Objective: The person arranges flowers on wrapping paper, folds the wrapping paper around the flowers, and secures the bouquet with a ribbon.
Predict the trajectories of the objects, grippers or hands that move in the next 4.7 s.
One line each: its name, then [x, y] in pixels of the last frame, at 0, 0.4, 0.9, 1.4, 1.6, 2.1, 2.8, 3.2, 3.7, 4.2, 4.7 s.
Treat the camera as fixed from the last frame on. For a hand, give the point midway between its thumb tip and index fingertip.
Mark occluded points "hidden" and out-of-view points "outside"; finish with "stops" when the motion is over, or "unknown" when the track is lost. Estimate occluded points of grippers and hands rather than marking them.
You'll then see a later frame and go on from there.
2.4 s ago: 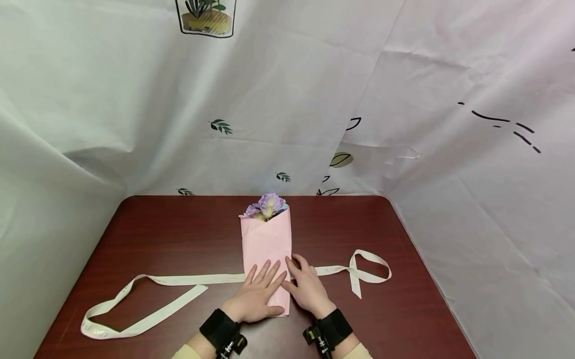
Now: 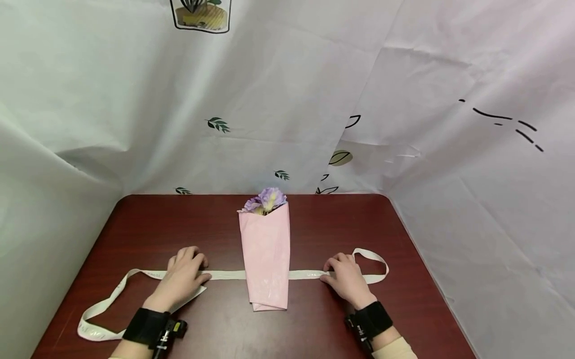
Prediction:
white ribbon: [223, 275] [224, 273] [227, 277] [239, 268] [244, 266] [271, 241] [280, 251] [274, 253] [270, 257] [276, 258] [273, 262]
left hand: [207, 276] [202, 278] [179, 270] [206, 230] [229, 230] [271, 242] [274, 250] [270, 251] [279, 260] [280, 259] [275, 258]
right hand: [325, 279] [330, 281] [346, 275] [330, 246] [319, 239] [286, 252] [273, 261] [273, 254] [276, 259] [281, 260] [279, 268]

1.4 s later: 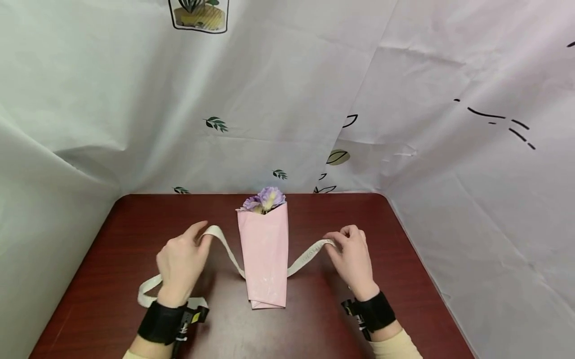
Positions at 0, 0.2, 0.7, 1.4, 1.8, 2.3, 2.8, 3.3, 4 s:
white ribbon: [237, 266] [242, 264] [270, 239] [278, 249] [272, 251] [269, 255] [275, 256] [272, 260] [271, 261]
left hand: [205, 229] [228, 229] [269, 240] [273, 249] [268, 249] [277, 258] [278, 258] [274, 256] [270, 258]
right hand: [328, 244] [317, 238] [284, 250] [271, 259] [271, 252] [274, 257] [279, 258] [277, 266] [276, 270]

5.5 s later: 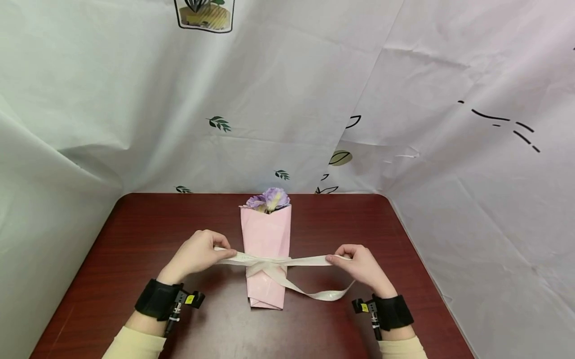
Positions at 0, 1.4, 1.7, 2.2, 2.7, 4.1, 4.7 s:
left hand: [232, 258] [230, 255] [254, 271] [245, 270] [232, 271] [222, 280] [228, 267]
right hand: [333, 265] [323, 266] [297, 281] [303, 271] [323, 275] [313, 277] [309, 286]

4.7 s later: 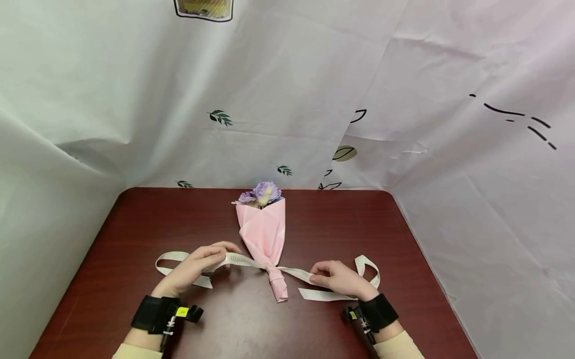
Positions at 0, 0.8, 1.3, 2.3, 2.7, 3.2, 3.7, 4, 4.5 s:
white ribbon: [270, 266] [265, 266] [263, 264] [258, 263] [262, 261] [260, 262] [257, 267] stops
left hand: [229, 265] [257, 247] [255, 248] [258, 267] [263, 262] [259, 263] [244, 251] [241, 249] [242, 245]
right hand: [312, 284] [299, 279] [302, 270] [235, 228] [262, 261] stops

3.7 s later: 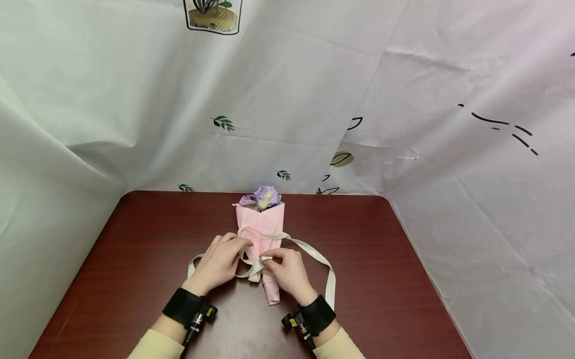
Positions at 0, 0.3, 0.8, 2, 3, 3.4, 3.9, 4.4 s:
left hand: [245, 251] [242, 249] [243, 246] [240, 253] [241, 261] [251, 269] [235, 232] [232, 241]

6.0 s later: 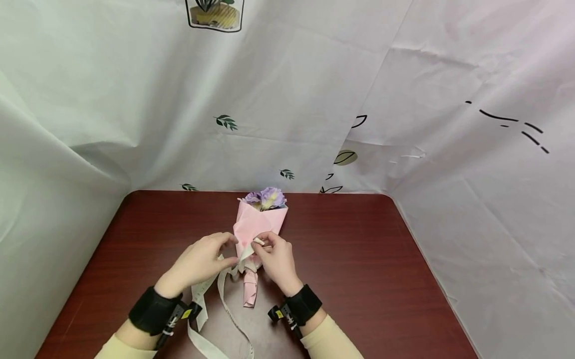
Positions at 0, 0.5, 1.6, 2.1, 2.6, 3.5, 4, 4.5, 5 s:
left hand: [238, 258] [243, 257] [238, 252] [236, 249] [237, 250] [239, 254] [244, 252] [246, 251] [250, 255]
right hand: [252, 245] [247, 272] [277, 293] [330, 281] [330, 244] [259, 280] [260, 279] [255, 274] [257, 267]

